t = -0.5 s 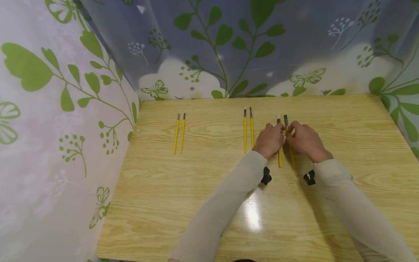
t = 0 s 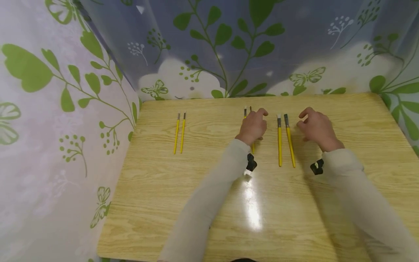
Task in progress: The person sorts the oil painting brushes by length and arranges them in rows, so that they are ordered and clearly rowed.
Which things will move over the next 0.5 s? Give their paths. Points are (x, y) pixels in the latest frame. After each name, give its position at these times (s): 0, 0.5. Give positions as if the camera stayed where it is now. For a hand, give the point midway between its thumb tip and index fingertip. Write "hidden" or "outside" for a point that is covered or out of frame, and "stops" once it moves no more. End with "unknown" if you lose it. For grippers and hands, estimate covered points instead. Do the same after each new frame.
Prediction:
left hand: (265, 119) (270, 128)
right hand: (294, 121) (286, 129)

